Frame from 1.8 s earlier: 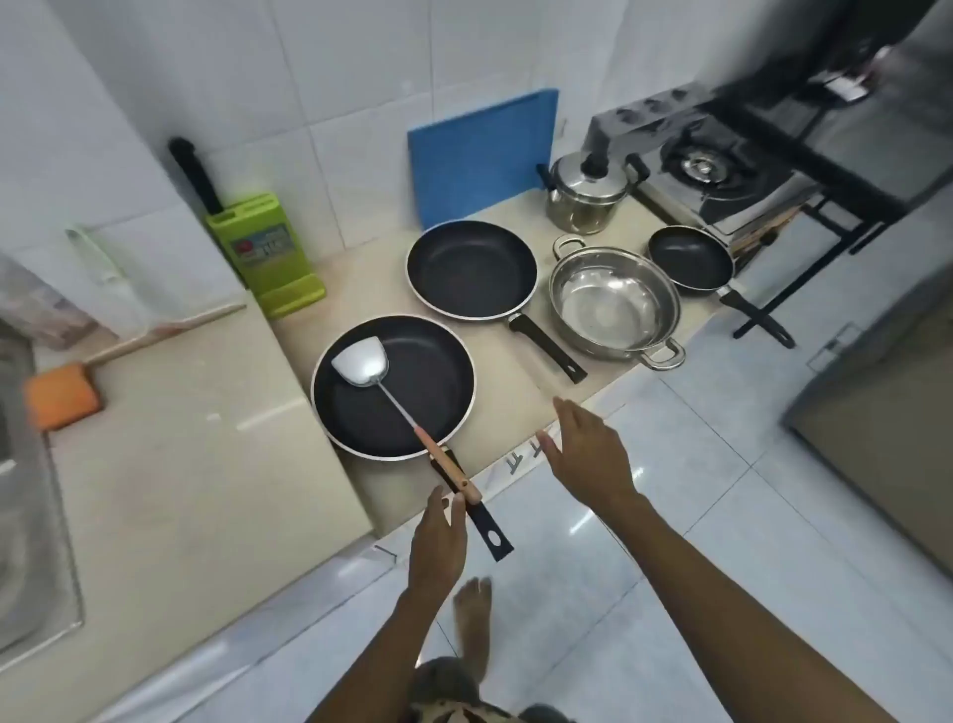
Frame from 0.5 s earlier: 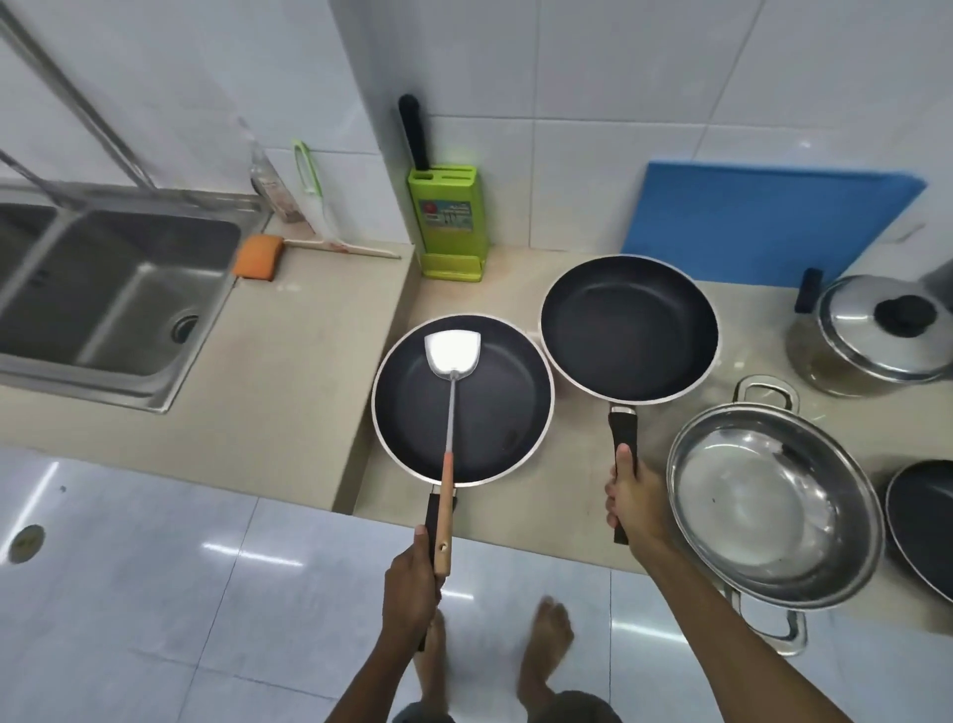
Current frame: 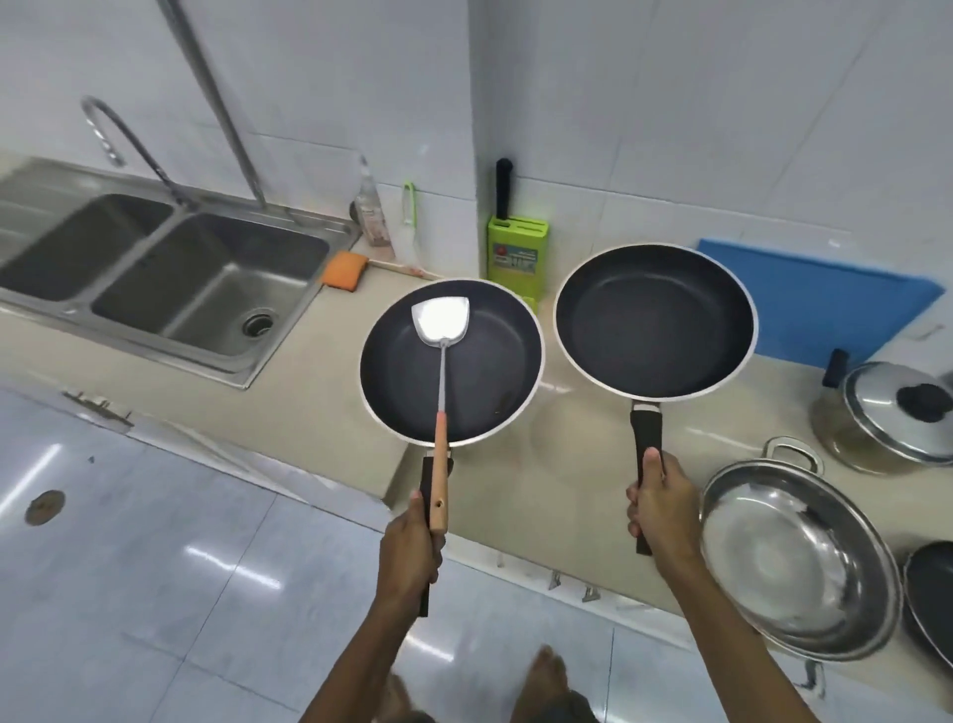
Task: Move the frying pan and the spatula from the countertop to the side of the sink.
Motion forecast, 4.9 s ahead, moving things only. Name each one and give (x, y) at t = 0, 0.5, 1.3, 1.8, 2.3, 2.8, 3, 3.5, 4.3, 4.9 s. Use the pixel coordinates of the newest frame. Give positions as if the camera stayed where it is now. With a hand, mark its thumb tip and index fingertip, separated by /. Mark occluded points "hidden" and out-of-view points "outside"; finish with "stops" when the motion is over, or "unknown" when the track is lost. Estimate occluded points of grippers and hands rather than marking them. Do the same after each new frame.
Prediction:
large black frying pan: (451, 362) (94, 375) outside outside outside outside outside outside outside outside
large black frying pan: (655, 322) (331, 315) outside outside outside outside outside outside outside outside
metal spatula with wooden handle: (441, 402) (94, 420) outside outside outside outside outside outside outside outside
left hand: (414, 494)/(441, 537) (63, 525)/(113, 562) outside outside outside outside outside outside outside outside
right hand: (652, 450)/(635, 470) (352, 452)/(341, 474) outside outside outside outside outside outside outside outside

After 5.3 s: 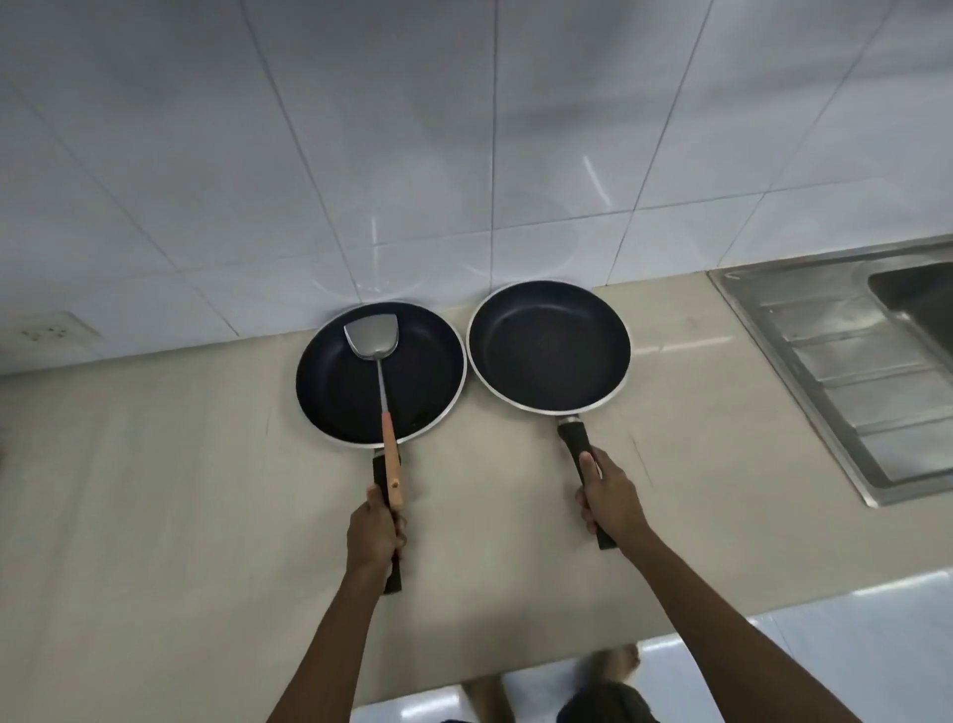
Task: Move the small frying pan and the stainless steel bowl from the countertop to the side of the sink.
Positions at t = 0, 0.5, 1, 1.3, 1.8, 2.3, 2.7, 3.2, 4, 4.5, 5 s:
left hand: (371, 486)/(402, 518) (365, 580)/(408, 616) outside/(831, 690) outside outside outside outside outside outside outside outside
right hand: (586, 455)/(576, 460) (602, 516)/(597, 544) outside/(925, 710) outside outside outside outside outside outside outside outside

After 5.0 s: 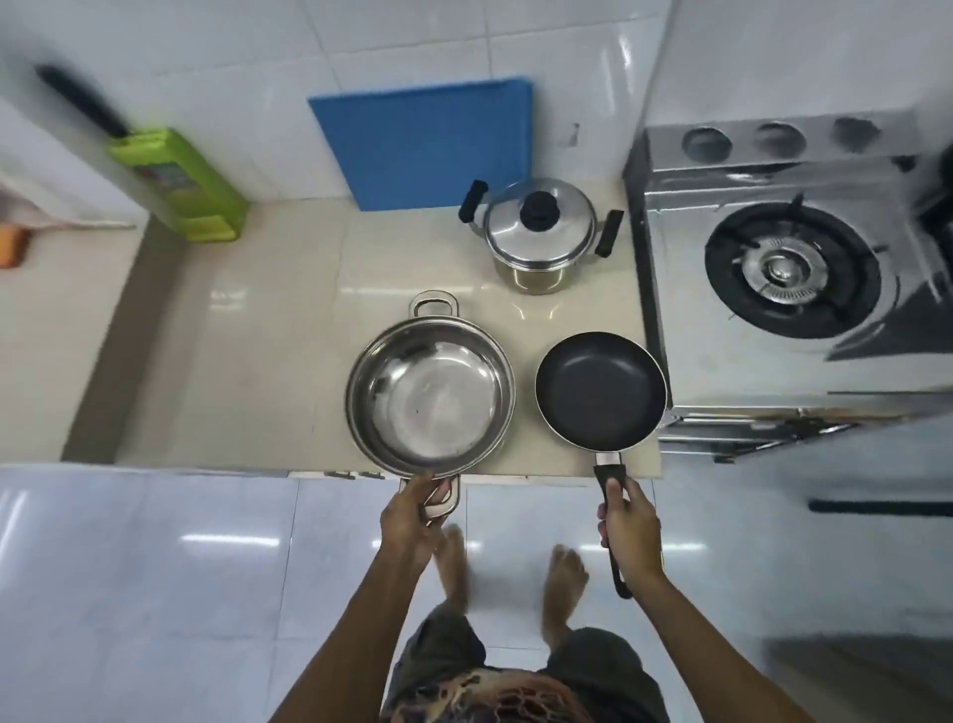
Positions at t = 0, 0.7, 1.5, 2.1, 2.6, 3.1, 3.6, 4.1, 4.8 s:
small black frying pan: (600, 391) (294, 374) outside outside outside outside outside outside outside
two-handled stainless steel bowl: (430, 397) (74, 540) outside outside outside outside outside outside outside
left hand: (440, 476)/(440, 473) (127, 619)/(137, 605) outside outside outside outside outside outside outside
right hand: (613, 483)/(601, 482) (337, 465)/(332, 482) outside outside outside outside outside outside outside

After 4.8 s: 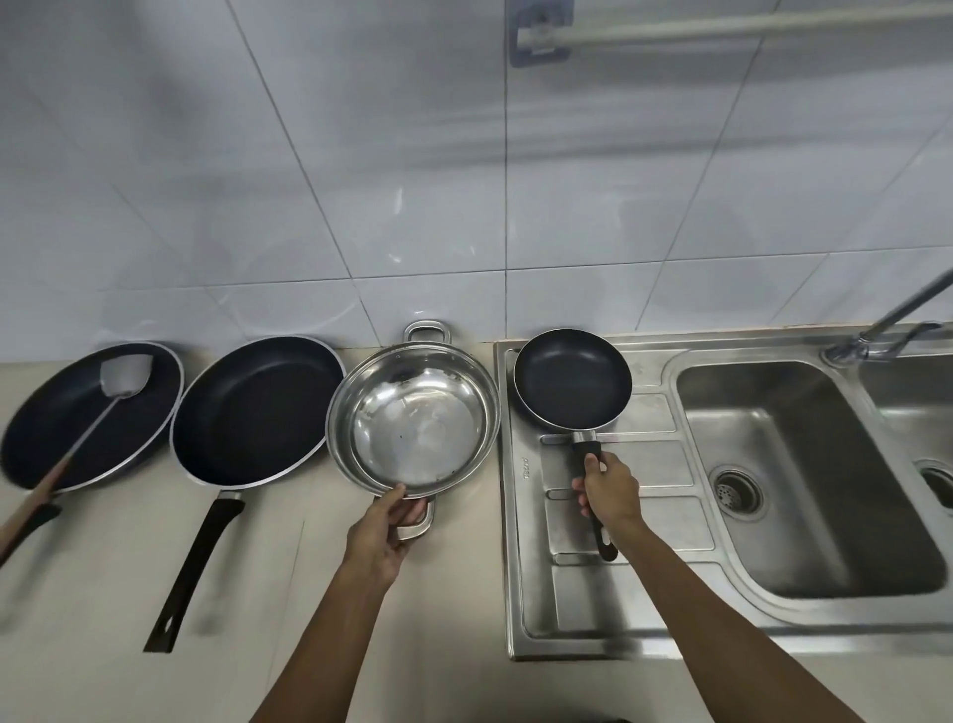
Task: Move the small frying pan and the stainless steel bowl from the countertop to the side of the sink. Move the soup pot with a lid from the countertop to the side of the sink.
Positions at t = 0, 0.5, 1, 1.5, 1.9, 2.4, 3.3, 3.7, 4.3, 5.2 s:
left hand: (410, 488)/(412, 488) (412, 490)/(417, 499) (455, 567)/(457, 577) outside outside outside outside outside outside outside
right hand: (593, 457)/(584, 464) (592, 485)/(587, 491) (610, 570)/(605, 572) outside outside outside outside outside outside outside

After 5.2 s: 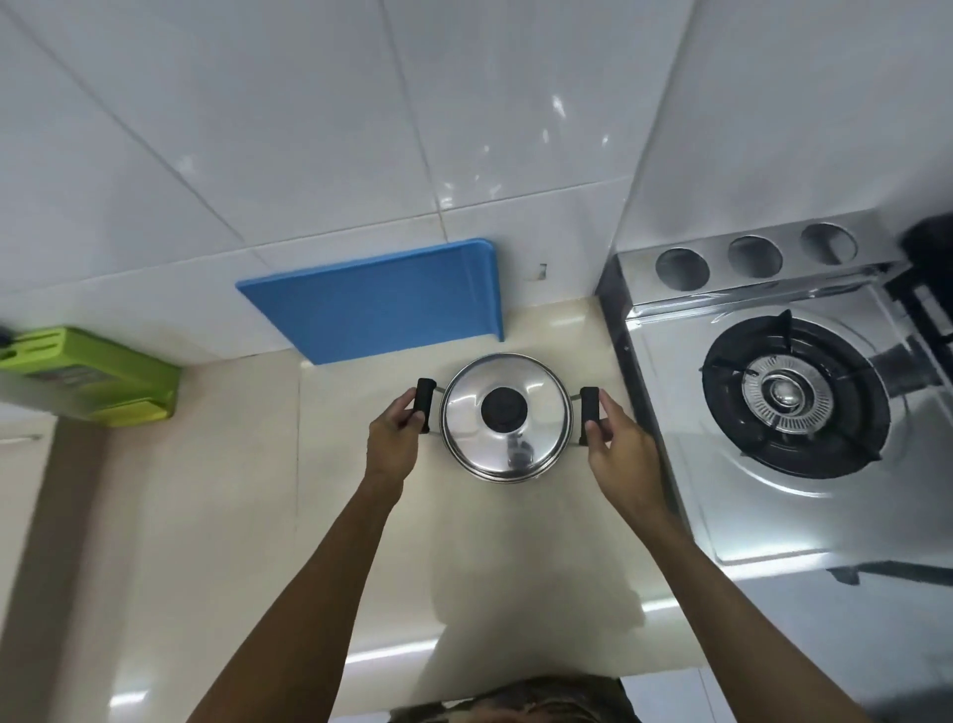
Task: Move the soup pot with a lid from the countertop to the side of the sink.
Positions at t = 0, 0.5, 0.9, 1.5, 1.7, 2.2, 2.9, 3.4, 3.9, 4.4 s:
steel soup pot with lid: (505, 417) (190, 597) outside outside outside outside outside outside outside outside
left hand: (419, 420)/(417, 396) outside outside outside outside outside outside outside outside outside
right hand: (591, 427)/(601, 395) (270, 550)/(258, 513) outside outside outside outside outside outside outside outside

